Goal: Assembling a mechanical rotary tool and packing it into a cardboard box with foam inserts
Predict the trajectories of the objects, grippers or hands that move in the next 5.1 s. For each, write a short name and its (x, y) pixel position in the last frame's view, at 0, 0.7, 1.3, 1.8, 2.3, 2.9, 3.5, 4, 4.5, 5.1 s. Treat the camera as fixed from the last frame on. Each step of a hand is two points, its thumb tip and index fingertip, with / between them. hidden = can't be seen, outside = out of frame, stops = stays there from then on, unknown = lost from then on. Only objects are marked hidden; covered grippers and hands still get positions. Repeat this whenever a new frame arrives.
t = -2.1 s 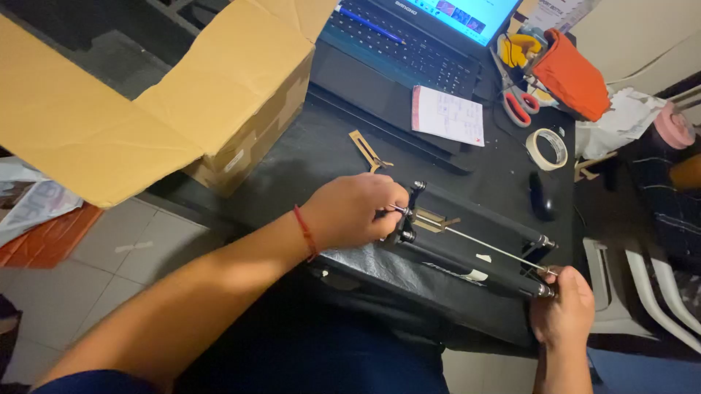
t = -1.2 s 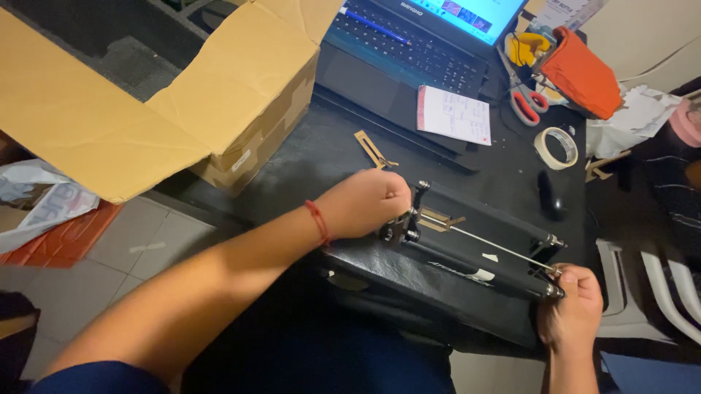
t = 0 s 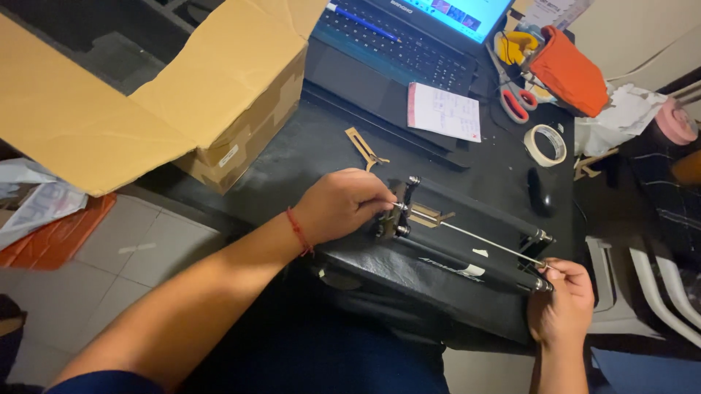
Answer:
left hand: (391, 204)/(388, 205) (390, 204)/(386, 209) (381, 200)/(395, 204) (381, 209)/(400, 197) (376, 208)/(389, 205) (372, 214)/(396, 203) (380, 217)/(378, 225) unknown
right hand: (548, 271)/(556, 269) (554, 264)/(552, 270) (561, 262)/(546, 276) (555, 262)/(549, 269) (556, 263)/(550, 270) (558, 266)/(550, 271) (554, 264)/(542, 272) stops

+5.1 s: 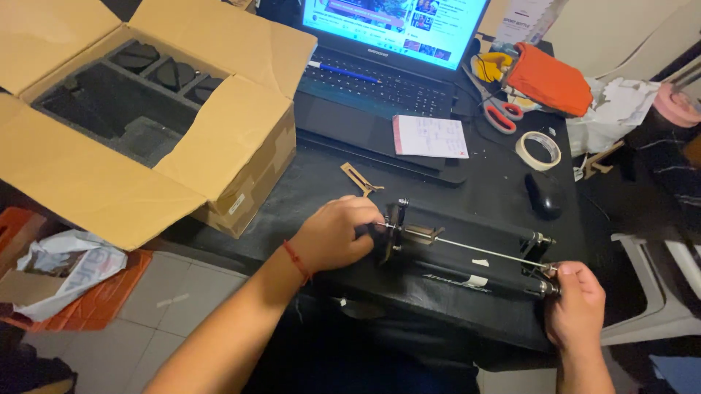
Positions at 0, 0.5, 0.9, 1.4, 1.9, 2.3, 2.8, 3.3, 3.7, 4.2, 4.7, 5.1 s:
left hand: (368, 234)/(382, 227) (355, 237)/(382, 217) (354, 238)/(376, 228) (356, 238)/(376, 232) (352, 236)/(383, 216) (358, 231)/(374, 230) (377, 228)/(381, 225) (383, 219)/(387, 223) (382, 224)/(381, 227) (352, 209)/(338, 216) (389, 238)/(396, 219) (396, 234)/(400, 226)

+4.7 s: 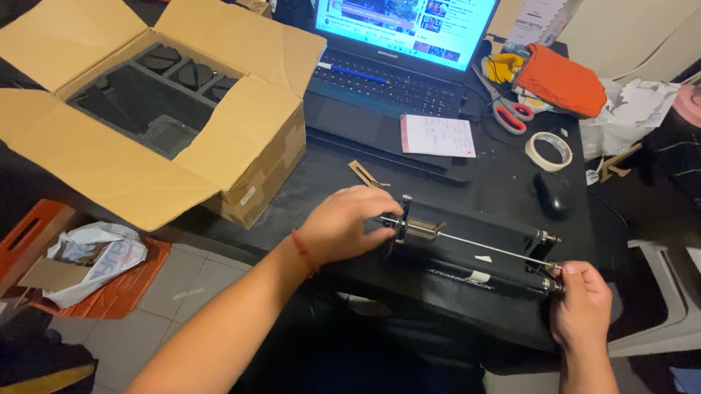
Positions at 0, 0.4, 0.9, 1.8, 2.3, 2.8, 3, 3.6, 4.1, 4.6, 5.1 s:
slotted Y-shaped wooden bracket: (365, 176) (365, 176) (365, 176) (380, 167) (387, 201) (393, 205) (394, 208) (400, 216) (388, 227) (392, 227) (393, 231)
small metal washer: hidden hidden hidden hidden hidden hidden (329, 198) (329, 198) (329, 198) (329, 198) (343, 205)
left hand: (391, 231)/(399, 213) (398, 227)/(402, 220) (373, 218)/(374, 212) (375, 182)/(376, 179) (383, 217)/(393, 204) (385, 221)/(396, 206) (387, 223)/(396, 213) (388, 229)/(390, 222) (362, 233)/(381, 206) (307, 207)/(331, 191) (334, 200)/(326, 197)
right hand: (568, 264)/(559, 275) (569, 265)/(562, 273) (569, 266)/(560, 276) (569, 266)/(563, 275) (569, 268)/(562, 275) (572, 270)/(567, 275) (574, 270)/(570, 277) (576, 273)/(572, 278) (573, 272)/(568, 277) (588, 266)/(595, 252) (396, 239)/(392, 214)

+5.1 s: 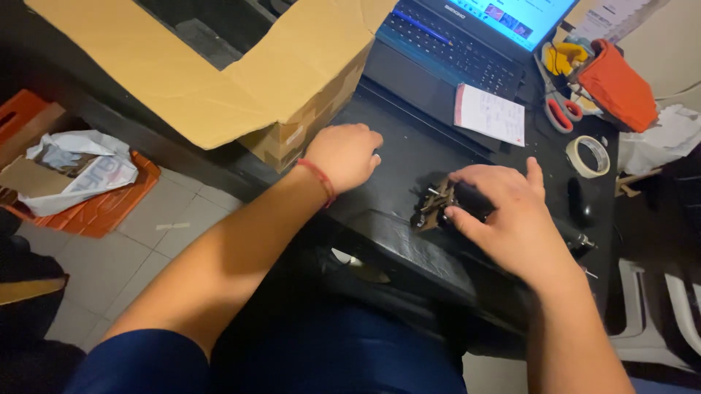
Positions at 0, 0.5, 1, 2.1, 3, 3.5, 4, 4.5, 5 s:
black rotary roller tool with threaded rod: (504, 236) (500, 234) (500, 234) (501, 230) (511, 231) (488, 231) (493, 235) (483, 231) (480, 230)
small metal washer: (391, 166) (407, 177) (424, 189) (429, 189) (434, 190) hidden hidden hidden hidden
left hand: (376, 159)/(367, 154) (409, 172)/(405, 171) (417, 189)/(423, 186) (421, 187)/(430, 185) (430, 192)/(430, 184) (420, 191)/(422, 191) (435, 194)/(446, 194) (439, 188)/(448, 186) (433, 195)/(440, 187)
right hand: (451, 213)/(452, 186) (453, 208)/(465, 174) (453, 205)/(464, 175) (452, 203)/(460, 177) (459, 204)/(469, 177) (630, 274)/(629, 267) (584, 272)/(580, 274) (577, 268)/(575, 269) (581, 262)/(566, 282)

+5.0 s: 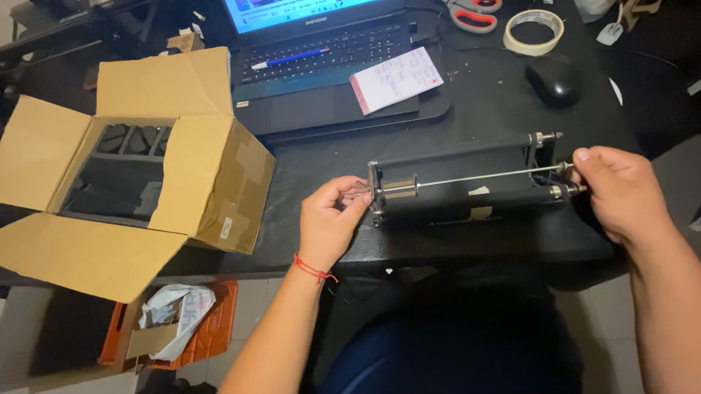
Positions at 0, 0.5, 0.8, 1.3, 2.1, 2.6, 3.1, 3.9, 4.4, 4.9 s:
black rotary roller tool with threaded rod: (462, 183) (462, 183) (463, 182) (465, 180) (449, 186) (414, 195) (405, 202) (407, 198) (439, 191) (436, 192)
small metal nut: hidden hidden hidden hidden (319, 197) (319, 197) (321, 198) (355, 195) stops
left hand: (368, 197)/(366, 187) (369, 197)/(370, 194) (369, 198)/(369, 193) (326, 195)/(330, 187) (308, 211)/(307, 191) (307, 208)/(308, 206) (307, 205)/(310, 203) (347, 199)/(348, 200) stops
right hand: (578, 152)/(576, 181) (582, 148)/(571, 184) (574, 165)/(573, 163) (574, 163)/(574, 158) (383, 217)/(360, 163) (366, 208)/(339, 144) (364, 208)/(340, 135) (362, 209)/(341, 139) (506, 139)/(512, 84) (491, 172)/(482, 154)

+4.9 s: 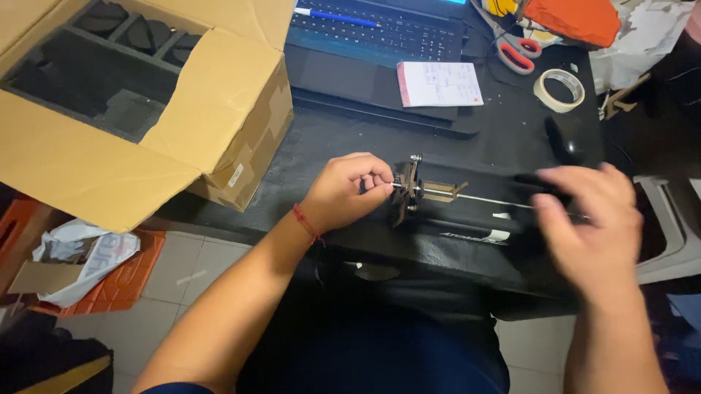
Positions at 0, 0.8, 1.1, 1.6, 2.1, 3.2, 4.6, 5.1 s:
left hand: (387, 186)/(389, 187) (387, 186)/(387, 188) (387, 187)/(385, 189) (385, 184)/(382, 190) (390, 185)/(388, 189) (392, 181)/(393, 184) (413, 182)/(409, 189) (411, 173)/(418, 169)
right hand: (538, 200)/(536, 181) (599, 223)/(596, 224) (598, 215)/(595, 227) (596, 215)/(590, 226) (599, 216)/(589, 227) (599, 216)/(593, 224) (581, 214)/(572, 220) (581, 213)/(571, 219)

